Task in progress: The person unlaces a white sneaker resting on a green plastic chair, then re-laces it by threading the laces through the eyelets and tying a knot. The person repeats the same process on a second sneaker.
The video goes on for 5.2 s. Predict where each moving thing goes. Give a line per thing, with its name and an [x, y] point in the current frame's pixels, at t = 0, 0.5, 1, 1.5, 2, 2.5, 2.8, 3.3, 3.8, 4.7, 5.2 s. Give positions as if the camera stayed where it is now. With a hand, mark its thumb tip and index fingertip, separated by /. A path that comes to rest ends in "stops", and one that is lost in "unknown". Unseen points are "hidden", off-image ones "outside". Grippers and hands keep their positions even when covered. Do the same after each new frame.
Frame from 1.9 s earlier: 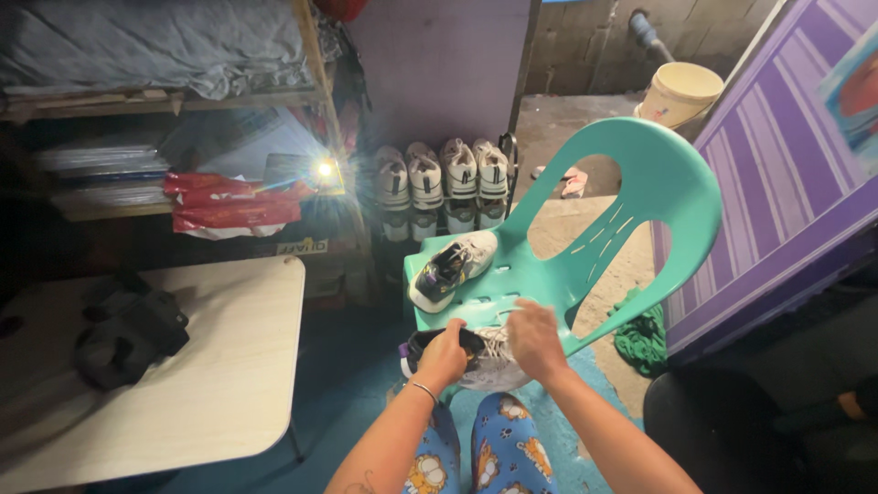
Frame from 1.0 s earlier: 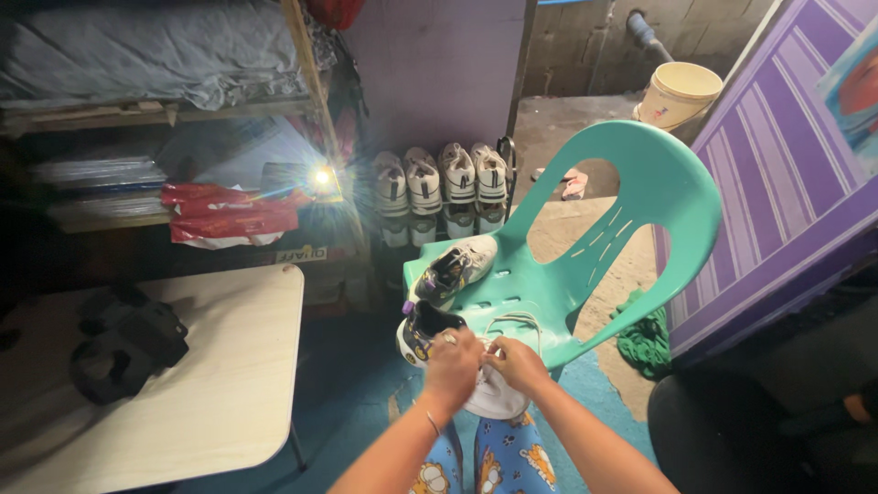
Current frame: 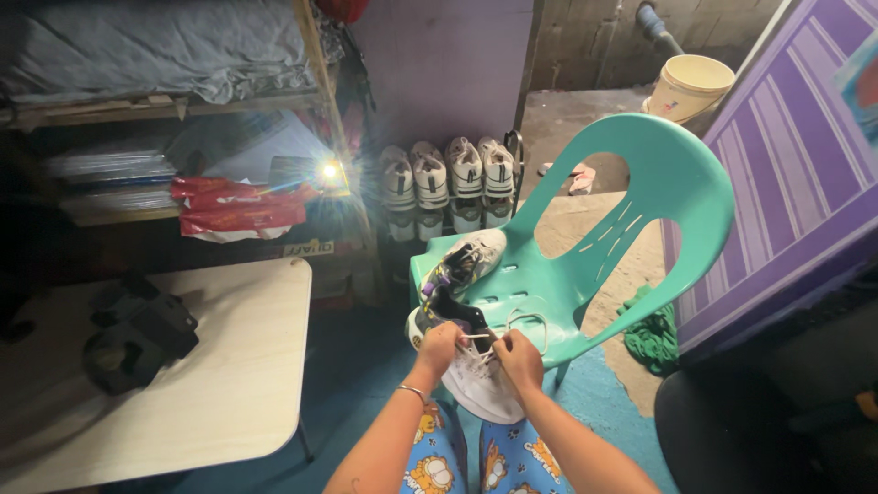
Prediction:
white sneaker with dark patterned collar: [468, 362] [462, 363] [486, 364] [491, 354] [488, 355] [493, 356] [491, 360] [493, 360] [488, 359] [492, 366] [499, 368]
white shoelace: [483, 343] [486, 335] [495, 346] [493, 342] [496, 343] [499, 351] [497, 354] [501, 352] [501, 349] [512, 347] [513, 355]
left hand: [459, 326]/[468, 339] [463, 346]/[463, 356] [474, 324]/[477, 330] [446, 321]/[445, 322] [489, 341]/[493, 339] [492, 361]/[491, 342] [495, 347]/[489, 343] [485, 353]/[493, 342] [497, 348]/[497, 342] [506, 318]/[509, 300] [503, 349]/[510, 343]
right hand: [495, 339]/[501, 341] [467, 337]/[472, 330] [508, 331]/[510, 330] [521, 337]/[522, 344] [503, 343]/[505, 338] [505, 342]/[499, 354] [496, 355]/[497, 356] [503, 321]/[500, 324] [495, 338]/[499, 355] [501, 333]/[497, 328] [512, 354]/[500, 344]

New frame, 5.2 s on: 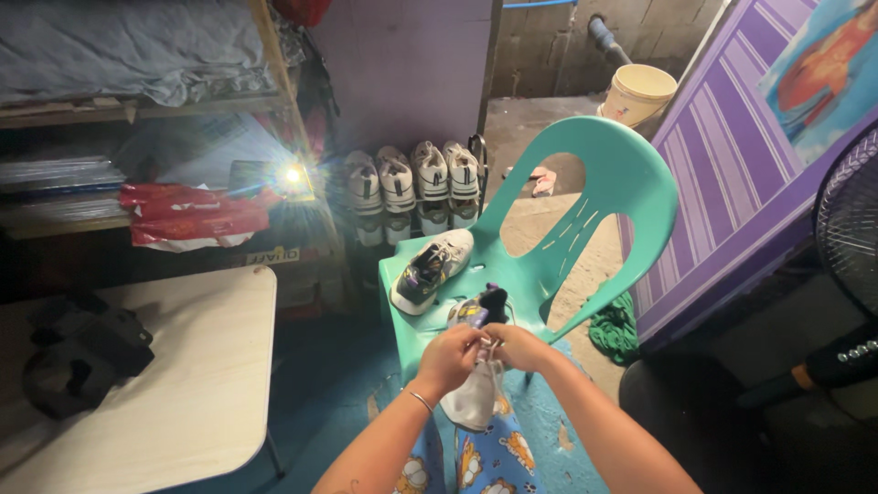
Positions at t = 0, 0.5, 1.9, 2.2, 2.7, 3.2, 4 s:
white shoelace: [487, 350] [483, 354] [484, 353] [484, 353] [476, 361] [471, 362] [473, 347]
left hand: [477, 344]/[483, 338] [471, 353]/[466, 340] [471, 346]/[468, 344] [474, 352]/[469, 352] [454, 335]/[463, 343] [459, 331]/[469, 355] [472, 334]/[473, 333]
right hand: [486, 349]/[474, 340] [476, 337]/[473, 343] [483, 353]/[492, 356] [484, 368]/[488, 350] [476, 343]/[476, 339] [463, 350]/[459, 344] [473, 321]/[466, 313]

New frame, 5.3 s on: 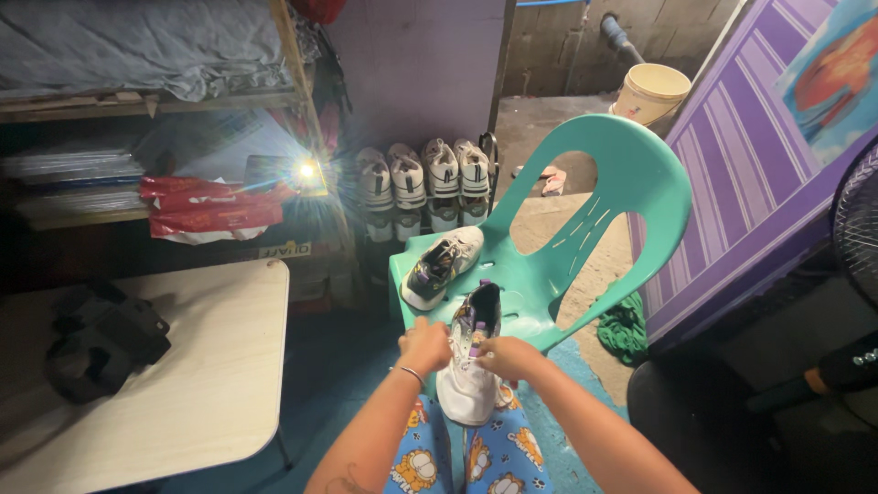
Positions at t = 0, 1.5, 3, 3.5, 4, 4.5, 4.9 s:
white shoelace: [461, 357] [486, 354] [483, 363] [484, 364] [484, 363] [467, 355] [477, 355]
left hand: [442, 349]/[445, 335] [483, 334]/[485, 329] [483, 339]/[475, 341] [475, 344]/[476, 346] [477, 351]/[476, 349] [470, 345]/[469, 348] [484, 345]/[477, 350]
right hand: [485, 364]/[484, 360] [480, 355]/[471, 340] [482, 342]/[480, 341] [485, 352]/[478, 346] [493, 358]/[479, 348] [491, 350]/[483, 350] [482, 364]/[475, 350]

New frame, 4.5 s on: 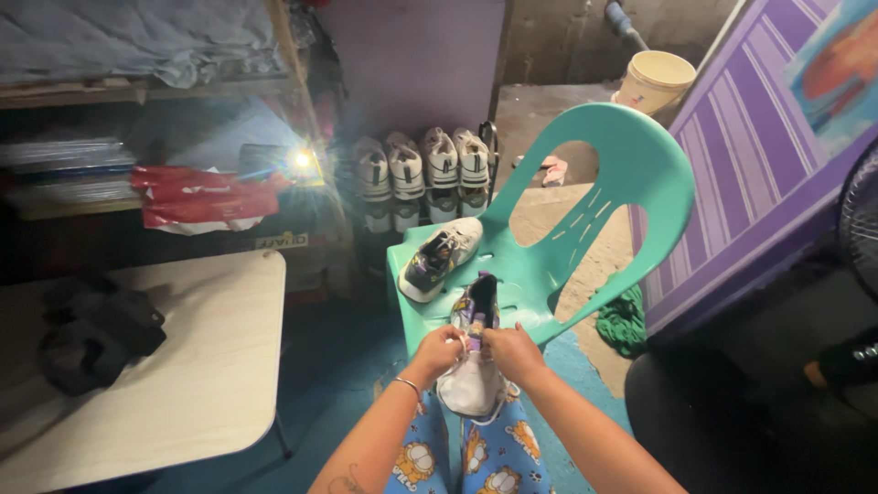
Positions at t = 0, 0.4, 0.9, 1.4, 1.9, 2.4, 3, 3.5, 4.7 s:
white shoelace: [466, 349] [477, 348] [488, 377] [486, 370] [492, 367] [455, 357] [448, 349] [473, 367] [486, 315]
left hand: [470, 339]/[469, 342] [484, 338]/[477, 343] [506, 332]/[509, 325] [476, 349]/[478, 347] [486, 340]/[487, 337] [413, 300]/[412, 289] [427, 288]/[424, 273] [473, 348]/[473, 347] [486, 370]/[454, 350]
right hand: [491, 344]/[483, 344] [481, 358]/[475, 343] [489, 349]/[482, 344] [499, 351]/[494, 349] [498, 349]/[495, 348] [502, 349]/[497, 346] [503, 352]/[500, 349] [496, 352]/[495, 347] [498, 267]/[508, 277]

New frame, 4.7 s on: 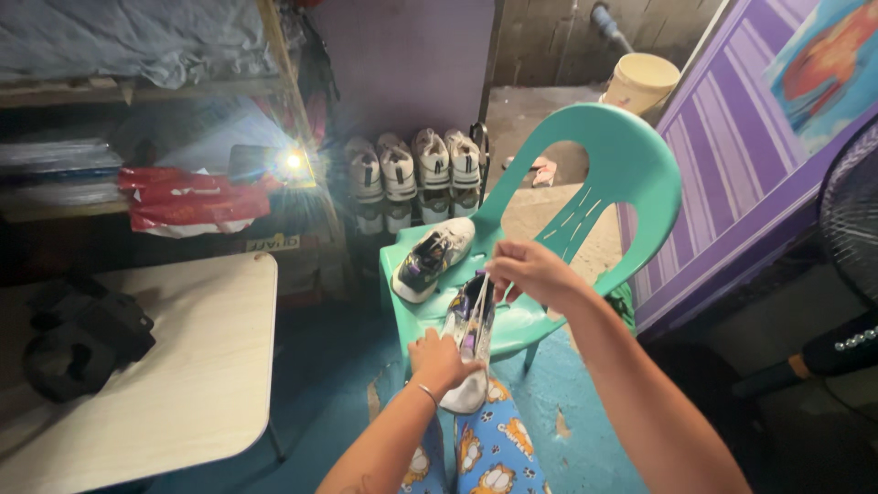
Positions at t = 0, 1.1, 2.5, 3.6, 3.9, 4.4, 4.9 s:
white sneaker with dark patterned collar: [466, 343] [471, 346] [469, 338] [468, 331] [478, 331] stops
white shoelace: [480, 313] [459, 333] [455, 326] [444, 277] [462, 281] [469, 323] [475, 316]
left hand: [481, 368]/[448, 348] [483, 379]/[469, 332] [482, 380]/[447, 357] [481, 355]/[443, 334] [472, 329]/[457, 315] [460, 332]/[464, 336] [468, 352]/[452, 326]
right hand: [490, 264]/[501, 274] [474, 330]/[475, 327] [472, 328]/[475, 330] [462, 266]/[458, 266] [480, 267]/[475, 274] [466, 343]/[467, 331] [469, 340]/[474, 332]

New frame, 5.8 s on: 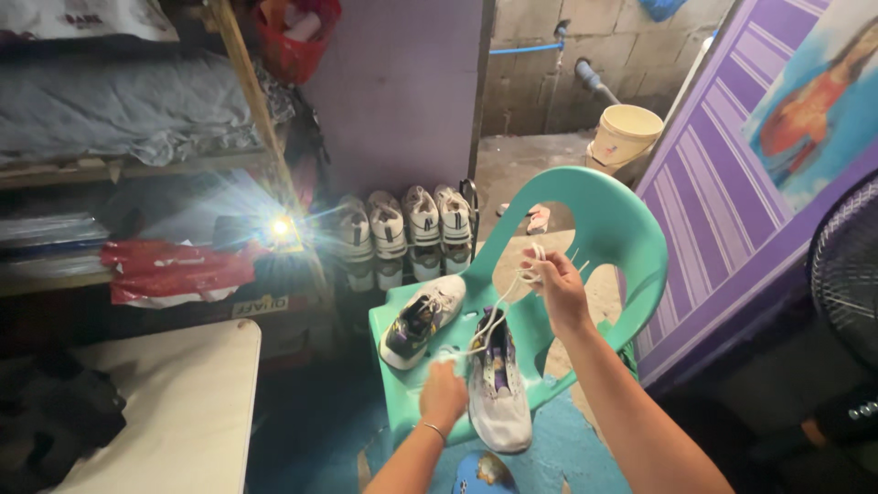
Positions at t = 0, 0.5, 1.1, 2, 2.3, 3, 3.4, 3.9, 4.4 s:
white sneaker with dark patterned collar: [421, 320] [437, 311] [447, 399] [451, 435] [450, 434] [449, 435] [449, 436] [448, 433] [448, 427]
white shoelace: [516, 284] [510, 326] [506, 340] stops
left hand: [461, 379]/[455, 360] [436, 339]/[431, 334] [484, 455]/[468, 441] [459, 392]/[455, 389] [463, 392]/[461, 390] [465, 391]/[464, 392] [465, 388]/[457, 390] [457, 379]/[446, 375] [424, 358]/[402, 345]
right hand: [539, 265]/[530, 259] [507, 351]/[517, 354] [470, 372]/[475, 371] [473, 401]/[467, 373] [467, 392]/[465, 378] [474, 399]/[475, 391] [473, 406]/[475, 397] [472, 397]/[475, 391] [502, 360]/[500, 358]

